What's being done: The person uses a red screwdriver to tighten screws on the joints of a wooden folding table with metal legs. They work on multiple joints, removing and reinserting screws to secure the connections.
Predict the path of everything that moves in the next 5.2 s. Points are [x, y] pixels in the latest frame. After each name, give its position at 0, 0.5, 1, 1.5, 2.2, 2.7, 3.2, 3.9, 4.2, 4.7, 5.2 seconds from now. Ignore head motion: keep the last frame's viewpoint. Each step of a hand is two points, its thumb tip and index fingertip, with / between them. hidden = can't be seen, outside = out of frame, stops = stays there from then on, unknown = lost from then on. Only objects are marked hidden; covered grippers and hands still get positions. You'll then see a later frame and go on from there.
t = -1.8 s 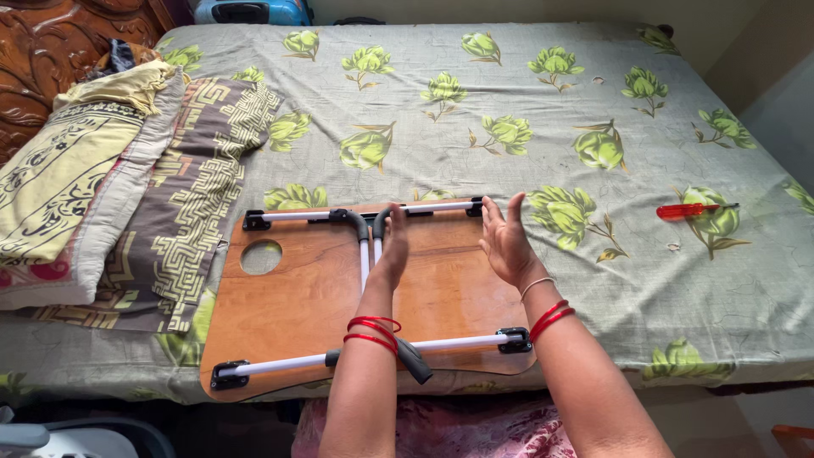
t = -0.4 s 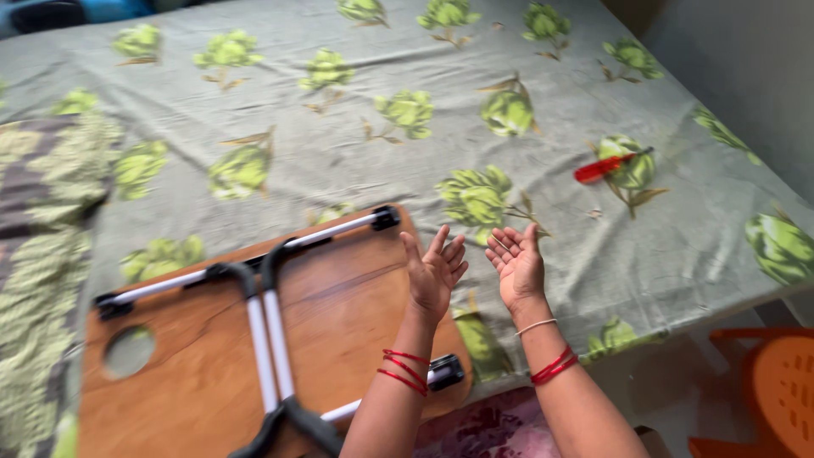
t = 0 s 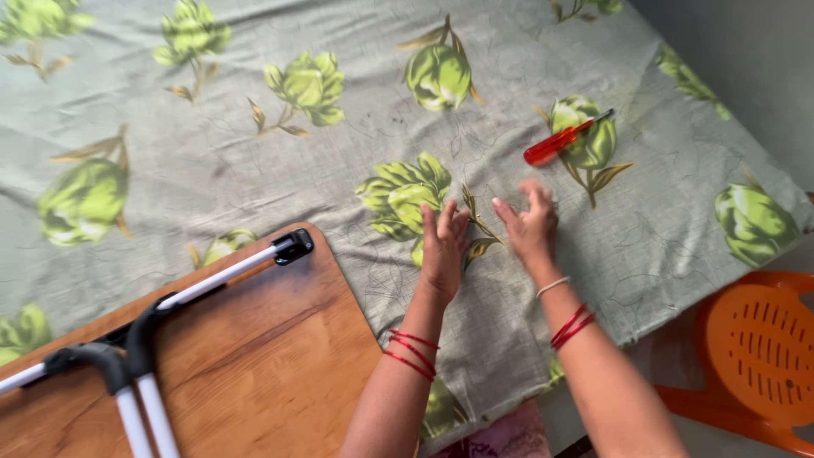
red screwdriver: [560, 141] [572, 126] [548, 213] [501, 250] [529, 258] [516, 268] [519, 267] [516, 268] [504, 264] [479, 263] [492, 257]
wooden folding table: [172, 394] [172, 394] [172, 394] [300, 298] [269, 283] [277, 278] stops
left hand: [420, 208]/[453, 201] [462, 183]/[469, 186] [418, 267]/[398, 238] [441, 334]/[430, 322] [427, 325]/[413, 304] [442, 333]/[428, 305] [443, 333]/[428, 305] unknown
right hand: [495, 203]/[521, 186] [504, 182]/[536, 153] [551, 235]/[566, 230] [502, 277]/[514, 262] [557, 263]/[566, 251] [527, 269]/[547, 239] [531, 263]/[552, 236] [524, 265]/[545, 237] [511, 265]/[524, 233] [485, 265]/[491, 236] [483, 256]/[498, 236]

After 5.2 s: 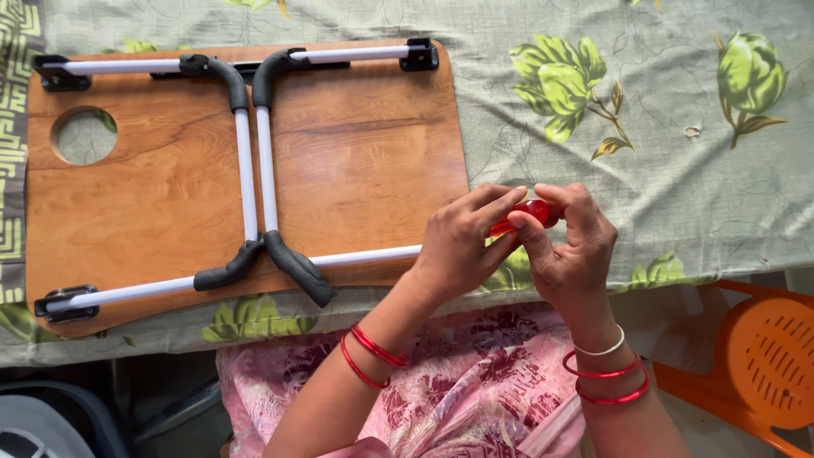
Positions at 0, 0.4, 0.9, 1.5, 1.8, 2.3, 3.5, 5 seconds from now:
red screwdriver: [519, 218] [503, 233] [503, 228] [504, 233] [507, 235] [514, 246] [525, 212] [500, 213]
left hand: [523, 232]/[526, 189] [516, 247]/[519, 221] [515, 244]/[511, 220] [518, 246]/[504, 223] [515, 251]/[521, 216] [513, 257]/[506, 234] [544, 221]/[546, 194] [507, 206]/[538, 219]
right hand: [509, 215]/[532, 193] [497, 233]/[534, 225] [499, 220]/[536, 234] [502, 229]/[529, 230] [502, 240]/[512, 226] [514, 241]/[534, 240] [498, 219]/[522, 215] [525, 220]/[522, 200]

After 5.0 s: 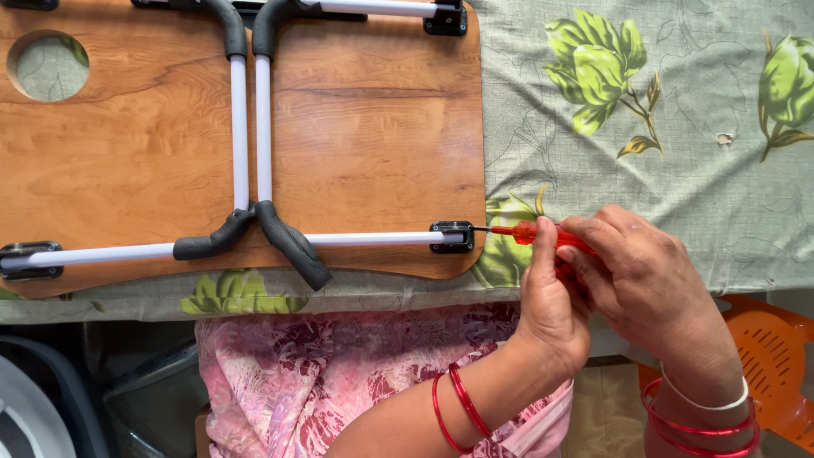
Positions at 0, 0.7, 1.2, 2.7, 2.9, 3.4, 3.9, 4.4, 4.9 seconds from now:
red screwdriver: [532, 233] [549, 225] stops
left hand: [539, 224]/[570, 242] [556, 217]/[591, 241] [568, 217]/[600, 234] [557, 219]/[589, 239] [561, 218]/[593, 238] [564, 216]/[587, 235] [568, 224]/[591, 235] [559, 218]/[587, 235] [563, 216]/[587, 231]
right hand: [566, 250]/[565, 226] [596, 233]/[603, 212] [589, 229]/[627, 215] [600, 228]/[621, 210] [604, 228]/[618, 208] [610, 235]/[607, 208] [589, 240]/[616, 205] [598, 234]/[617, 221] [605, 245]/[598, 224]

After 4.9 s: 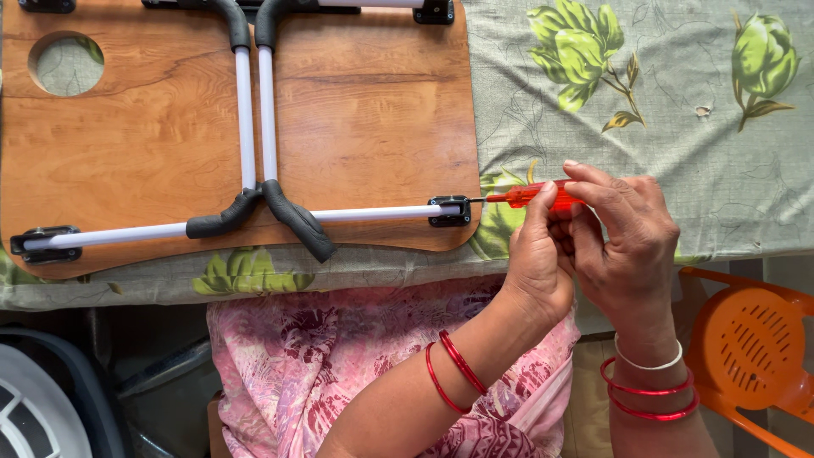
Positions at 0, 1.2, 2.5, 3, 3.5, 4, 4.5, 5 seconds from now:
right hand: [576, 207]/[568, 186] [571, 191]/[575, 181] [577, 197]/[566, 186] [567, 195]/[584, 178] [579, 191]/[587, 178] [584, 204]/[572, 197] [575, 192]/[594, 176] [583, 204]/[576, 174]

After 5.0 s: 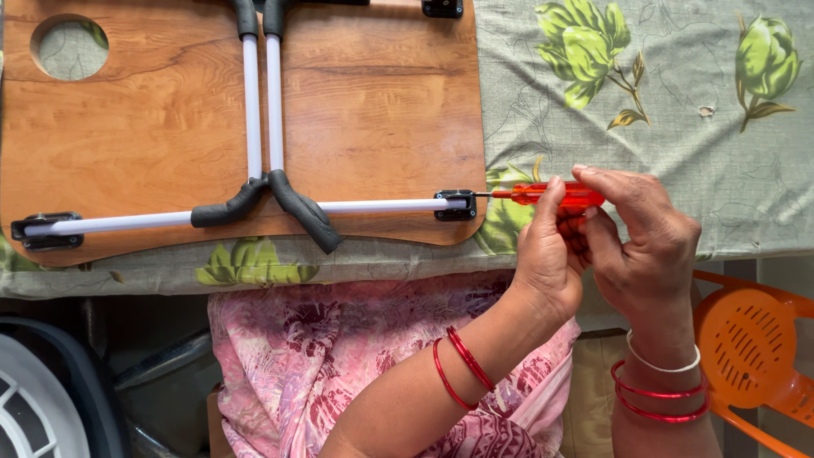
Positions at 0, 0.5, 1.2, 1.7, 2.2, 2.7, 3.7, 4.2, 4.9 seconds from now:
left hand: [549, 182]/[579, 200] [549, 185]/[580, 204] [543, 185]/[575, 200] [540, 177]/[566, 200] [548, 193]/[579, 205] [550, 194]/[578, 206] [562, 196]/[593, 202] [561, 201]/[589, 211] [553, 204]/[581, 208]
right hand: [590, 204]/[585, 174] [589, 190]/[599, 173] [576, 190]/[596, 169] [591, 202]/[571, 190] [586, 190]/[600, 175] [595, 204]/[591, 182] [586, 201]/[611, 186] [582, 210]/[608, 207] [574, 208]/[597, 202]

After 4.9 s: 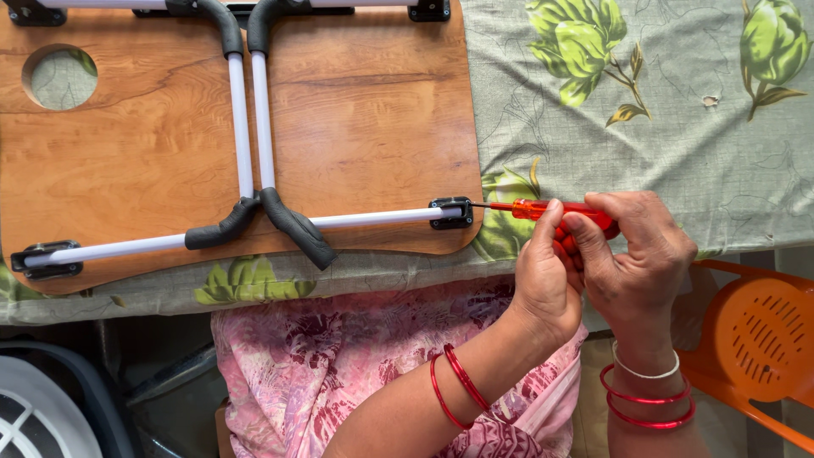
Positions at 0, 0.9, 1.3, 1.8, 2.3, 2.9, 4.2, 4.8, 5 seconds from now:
red screwdriver: [537, 210] [535, 209] [529, 203] [526, 199] [527, 190] [527, 191] stops
left hand: [549, 205]/[579, 208] [548, 205]/[580, 208] [529, 193]/[564, 206] [530, 186]/[563, 202] [535, 186]/[562, 199] [534, 192]/[564, 198] [528, 182]/[556, 188] [530, 184]/[558, 189] [532, 186]/[565, 187]
right hand: [567, 212]/[590, 205] [565, 211]/[590, 204] [562, 209]/[576, 190] [567, 192]/[587, 185] [578, 189]/[570, 179] [566, 184]/[580, 168] [553, 198]/[565, 169] [557, 198]/[557, 167] [550, 194]/[572, 166]

